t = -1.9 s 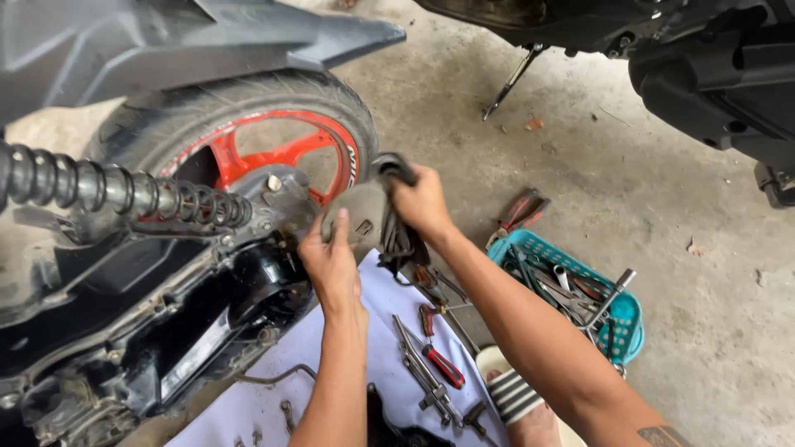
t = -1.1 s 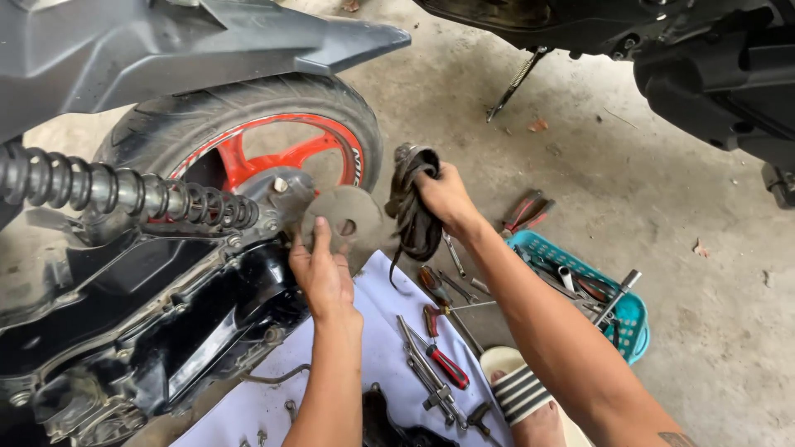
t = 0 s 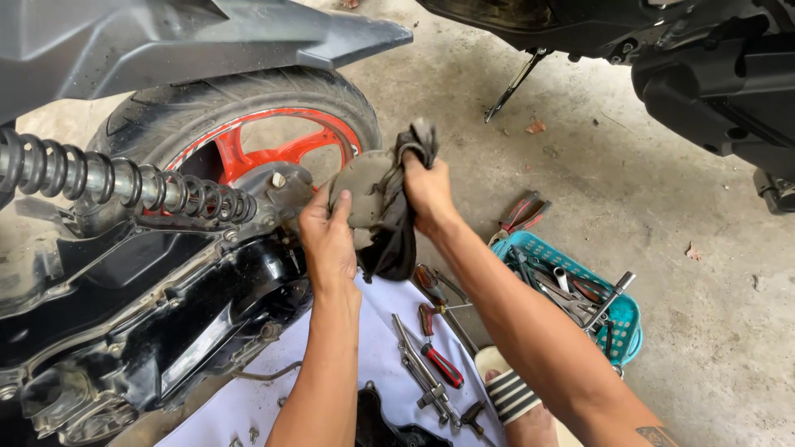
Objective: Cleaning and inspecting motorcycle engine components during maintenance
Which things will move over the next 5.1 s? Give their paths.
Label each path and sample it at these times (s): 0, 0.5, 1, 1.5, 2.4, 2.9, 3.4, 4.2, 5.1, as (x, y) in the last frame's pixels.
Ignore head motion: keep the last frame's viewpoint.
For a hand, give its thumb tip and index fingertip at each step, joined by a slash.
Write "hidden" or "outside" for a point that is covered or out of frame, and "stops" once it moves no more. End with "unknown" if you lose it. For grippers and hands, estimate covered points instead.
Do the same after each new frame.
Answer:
flat grey filter pad with holes: (365, 190) (363, 192) (368, 190) (363, 207) (347, 205) (345, 212) (348, 207) (332, 216) (337, 215)
dark dirty rag: (400, 205) (402, 192) (408, 200) (396, 191) (384, 209) (410, 190) (399, 197) (369, 218) (370, 200)
left hand: (354, 194)/(349, 171) (362, 198)/(349, 169) (357, 193)/(345, 169) (357, 206)/(354, 180) (352, 228)/(348, 196) (331, 220)/(320, 191) (336, 217)/(322, 190) (334, 205)/(330, 194) (314, 209)/(327, 197)
right hand: (399, 156)/(392, 166) (394, 173)/(395, 155) (401, 162)/(398, 167) (386, 176)/(385, 161) (382, 204)/(368, 195) (396, 164)/(393, 158) (391, 161)/(388, 161) (379, 223)/(369, 204) (374, 219)/(371, 204)

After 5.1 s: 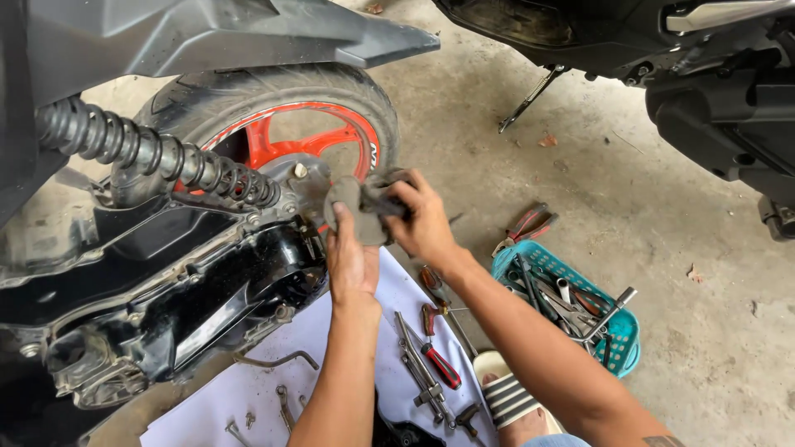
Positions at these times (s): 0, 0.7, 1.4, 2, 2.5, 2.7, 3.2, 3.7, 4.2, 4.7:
flat grey filter pad with holes: (353, 211) (342, 207) (345, 215) (335, 208) (341, 203) (344, 210) (343, 212) (345, 191) stops
dark dirty rag: (386, 199) (374, 210) (418, 194) (406, 229) (401, 212) (391, 234) (387, 227) (388, 225) (389, 215) (400, 222)
left hand: (331, 203)/(344, 193) (324, 198)/(335, 192) (314, 198)/(329, 193) (309, 199)/(324, 192) (322, 203)/(339, 195) (325, 201)/(336, 201) (331, 205)/(343, 199) (348, 205)/(348, 193) (359, 217)/(356, 203) (362, 207)/(348, 194)
right hand: (388, 217)/(387, 202) (394, 220)/(375, 193) (415, 203)/(408, 178) (398, 214)/(391, 171) (397, 207)/(392, 163) (387, 209)/(380, 186) (382, 208)/(375, 196) (380, 206)/(378, 195) (392, 199)/(386, 187) (389, 196)/(390, 209)

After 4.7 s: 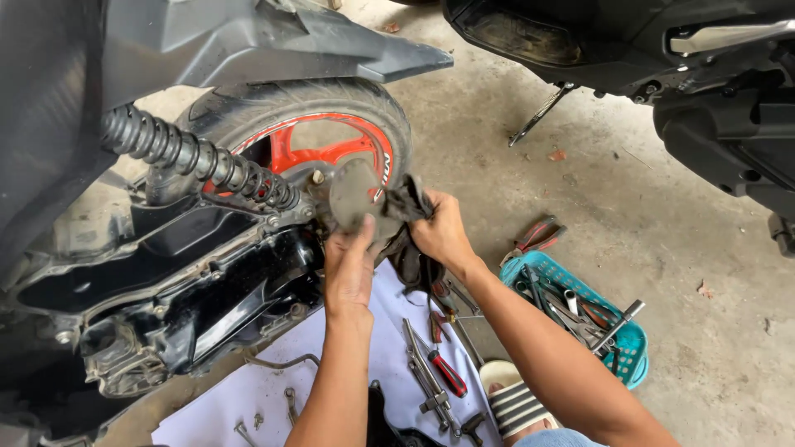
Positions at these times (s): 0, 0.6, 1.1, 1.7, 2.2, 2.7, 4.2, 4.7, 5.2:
flat grey filter pad with holes: (360, 199) (366, 207) (372, 208) (369, 223) (348, 215) (361, 218) (365, 219) (366, 219) (370, 227)
dark dirty rag: (411, 230) (425, 237) (413, 225) (413, 237) (410, 250) (399, 211) (437, 217) (438, 221) (414, 219)
left hand: (375, 213)/(362, 201) (387, 217)/(369, 206) (391, 229)/(379, 210) (382, 224)/(378, 210) (374, 186)/(365, 206) (341, 200)/(345, 194) (377, 221)/(358, 207) (379, 224)/(361, 212) (390, 252)/(374, 219)
right hand: (402, 204)/(402, 216) (414, 200)/(401, 205) (411, 217)/(395, 206) (398, 208)/(392, 193) (395, 228)/(401, 239) (397, 214)/(408, 173) (439, 171)/(432, 167) (435, 179)/(429, 171) (402, 220)/(391, 174)

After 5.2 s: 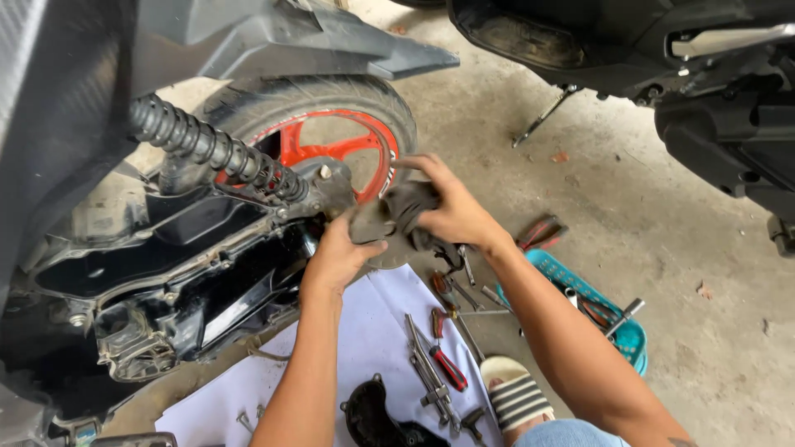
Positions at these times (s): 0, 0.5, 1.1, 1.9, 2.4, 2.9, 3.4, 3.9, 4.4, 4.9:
flat grey filter pad with holes: (373, 221) (370, 214) (379, 213) (380, 231) (349, 209) (362, 202) (372, 209) (363, 213) (346, 203) (347, 203)
dark dirty rag: (416, 214) (440, 212) (450, 208) (415, 215) (397, 253) (393, 199) (404, 215) (425, 191) (379, 226) (367, 214)
left hand: (393, 246)/(377, 213) (372, 218)/(366, 208) (359, 202)/(372, 204) (363, 222)/(375, 218) (316, 191)/(329, 185) (383, 196)/(383, 181) (395, 209)/(392, 195) (353, 195)/(344, 185) (325, 201)/(362, 182) (339, 200)/(366, 195)
right hand: (404, 214)/(395, 169) (441, 170)/(437, 160) (439, 171)/(433, 155) (416, 180)/(407, 189) (393, 249)/(392, 244) (403, 198)/(397, 167) (410, 188)/(398, 184) (427, 169)/(424, 159) (386, 220)/(369, 182) (397, 210)/(369, 183)

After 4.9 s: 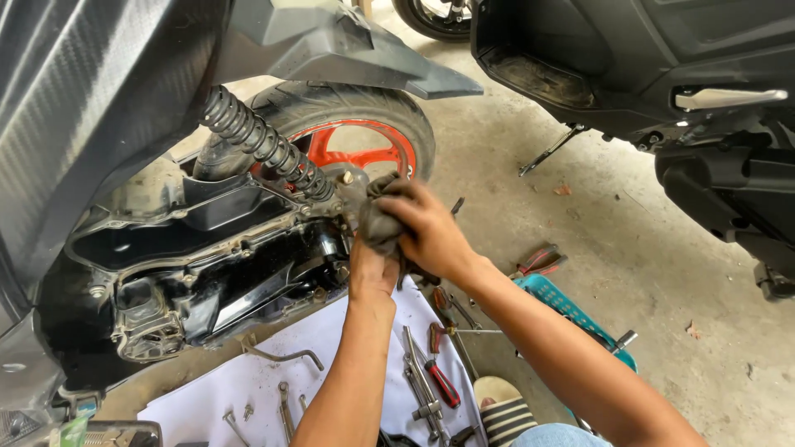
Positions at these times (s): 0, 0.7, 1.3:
dark dirty rag: (386, 220) (444, 237) (393, 210)
left hand: (359, 205)/(383, 203) (325, 189)/(351, 189) (334, 177)/(363, 183)
right hand: (414, 220)/(393, 191) (457, 237)/(425, 212) (432, 230)/(394, 197)

